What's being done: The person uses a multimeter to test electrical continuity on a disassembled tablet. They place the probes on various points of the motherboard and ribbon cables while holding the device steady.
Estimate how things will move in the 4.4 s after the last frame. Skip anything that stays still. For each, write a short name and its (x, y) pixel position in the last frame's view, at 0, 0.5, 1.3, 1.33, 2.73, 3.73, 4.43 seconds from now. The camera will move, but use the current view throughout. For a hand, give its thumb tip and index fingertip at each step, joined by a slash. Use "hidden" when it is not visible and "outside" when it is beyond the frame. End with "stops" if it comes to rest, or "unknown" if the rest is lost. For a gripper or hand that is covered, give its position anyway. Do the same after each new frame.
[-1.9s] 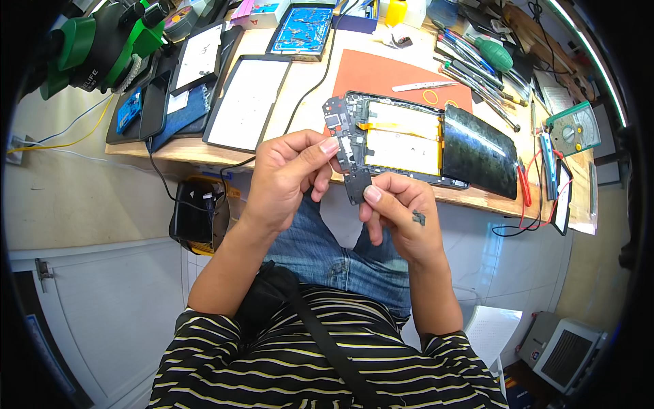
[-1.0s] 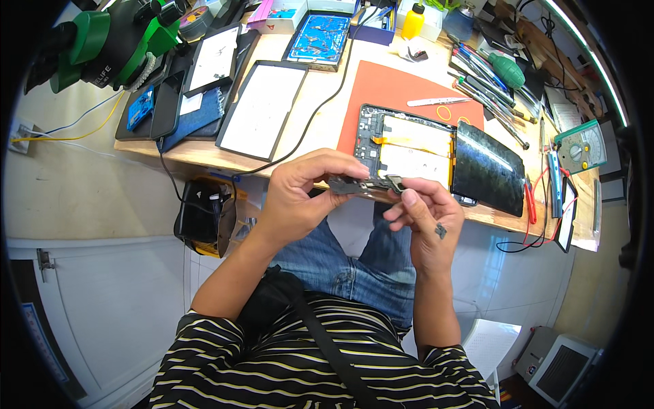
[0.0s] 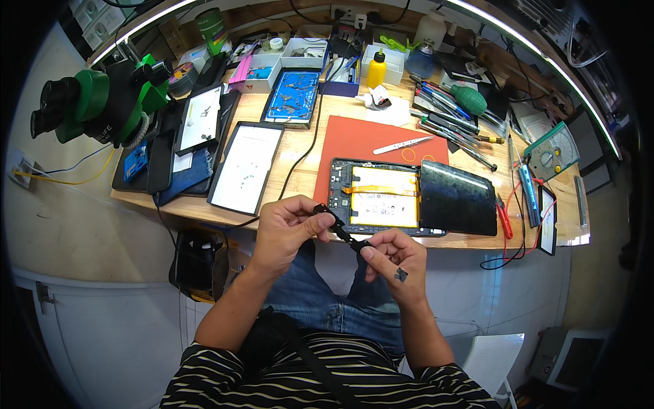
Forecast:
black speaker circuit board: (342, 232) (347, 226) (355, 220) (355, 220) (349, 211) (343, 216) (341, 216)
left hand: (328, 218)/(326, 213) (334, 217)/(330, 211) (336, 227)/(337, 201) (336, 227)/(337, 200) (342, 224)/(346, 209) (347, 226)/(348, 197) (344, 223)/(347, 200)
right hand: (365, 249)/(369, 243) (369, 246)/(372, 240) (383, 243)/(388, 232) (383, 243)/(388, 232) (376, 242)/(381, 231) (370, 246)/(375, 235) (371, 242)/(383, 217)

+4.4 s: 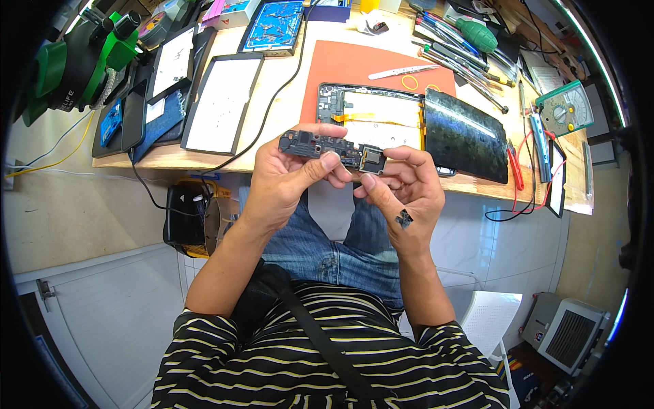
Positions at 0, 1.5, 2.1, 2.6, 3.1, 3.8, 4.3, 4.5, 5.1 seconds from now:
black speaker circuit board: (332, 150) (391, 117) stops
slim shiny blue device: (541, 147) (541, 147) (541, 147) (541, 147) (541, 147) (541, 147) (570, 134) (608, 156) (536, 75)
left hand: (335, 156)/(338, 131) (402, 248)/(413, 211) (382, 225)/(388, 218) (386, 247)/(372, 239) (383, 240)/(401, 217) (380, 209)/(389, 185) (369, 213)/(381, 189) (362, 212)/(372, 187) (363, 219)/(373, 194)
right hand: (368, 180)/(382, 150) (382, 186)/(409, 138) (476, 168)/(485, 154) (567, 148)/(570, 152) (567, 142)/(568, 143) (575, 123)/(580, 129) (566, 128)/(565, 136) (603, 144)/(601, 150) (530, 57)/(536, 62)

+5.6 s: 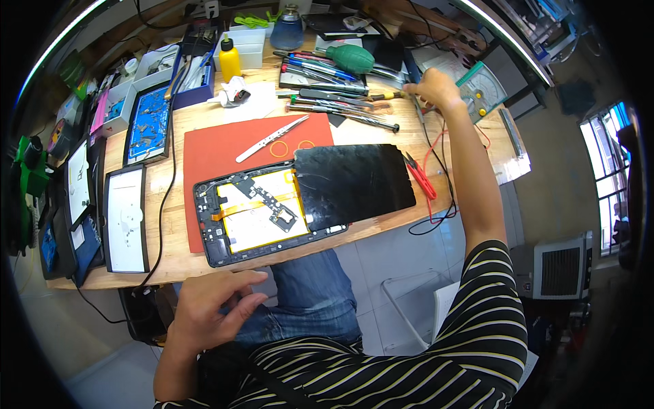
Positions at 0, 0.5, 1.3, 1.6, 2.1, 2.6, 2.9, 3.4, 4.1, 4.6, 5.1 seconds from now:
green analog multimeter: (479, 92) (479, 92) (468, 93) (463, 99) (494, 87) (467, 94) stops
gray and black test probe: (417, 105) (444, 100) (364, 223) (406, 150) (379, 199) (334, 274) (286, 311) (185, 268) (173, 278) (209, 194) (213, 196)
gray and red test probe: (428, 109) (428, 109) (428, 109) (419, 115) (391, 155) (338, 225) (341, 283) (425, 266) (381, 217) (356, 228) (355, 236)
left hand: (263, 296)/(260, 276) (278, 282)/(276, 257) (351, 226)/(370, 205) (414, 141)/(405, 132) (421, 135)/(405, 130) (319, 277)/(325, 279) (303, 348)/(305, 325) (198, 275)/(188, 254) (195, 263)/(203, 235) (252, 209)/(248, 194) (254, 204)/(251, 193)
right hand: (411, 85)/(424, 89) (437, 97)/(438, 89) (480, 92)/(478, 100) (481, 101)/(473, 108) (511, 97)/(498, 101) (487, 103)/(489, 107) (358, 304)/(325, 286) (422, 271)/(422, 268) (326, 223)/(334, 212) (301, 217)/(314, 215) (300, 218)/(313, 215)

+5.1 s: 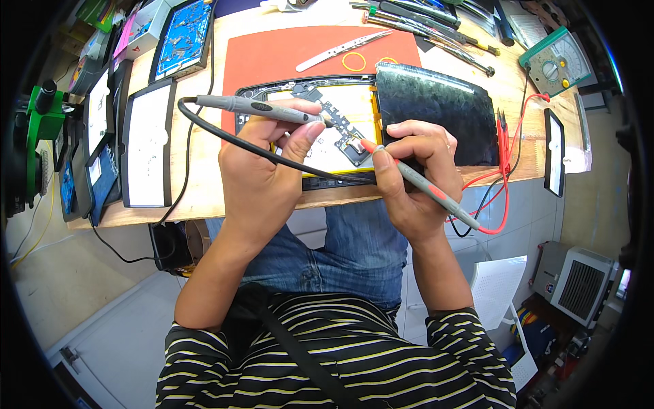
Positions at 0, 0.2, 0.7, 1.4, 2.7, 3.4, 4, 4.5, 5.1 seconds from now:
gray and black test probe: (261, 109) (257, 111) (261, 114) (261, 123) (262, 121) (261, 129) (259, 134) stops
gray and red test probe: (422, 185) (421, 182) (420, 182) (424, 185) (432, 191) (418, 185) (414, 179) (407, 174) (409, 173)
left hand: (316, 126)/(313, 110) (314, 128)/(312, 112) (318, 130)/(315, 114) (313, 134)/(311, 121) (318, 133)/(316, 119) (320, 137)/(317, 122) (321, 140)/(319, 122) stops
right hand: (375, 152)/(393, 151) (375, 153)/(391, 152) (374, 153)/(392, 154) (374, 154)/(387, 153) (382, 161)/(398, 161) (378, 166)/(394, 169) (380, 164)/(398, 163) (373, 162)/(391, 158) (372, 161)/(388, 157)

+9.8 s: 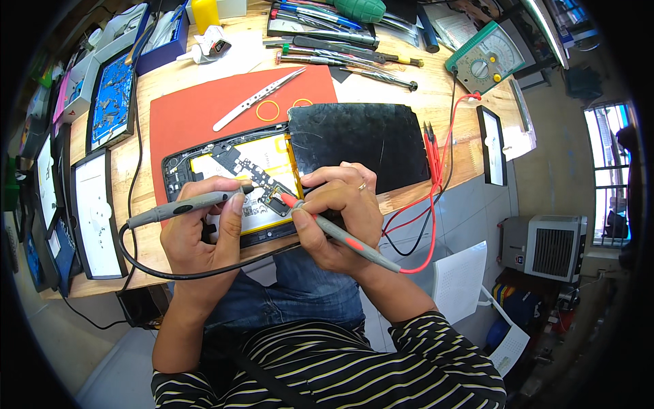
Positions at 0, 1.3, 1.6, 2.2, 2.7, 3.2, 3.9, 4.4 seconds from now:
gray and black test probe: (189, 204) (194, 203) (193, 202) (192, 213) (198, 218) stops
left hand: (239, 201)/(235, 186) (244, 200)/(239, 185) (243, 199)/(239, 184) (241, 210)/(237, 195) (251, 213)/(244, 198) (252, 212)/(245, 200) (251, 212)/(244, 199) (246, 210)/(243, 197)

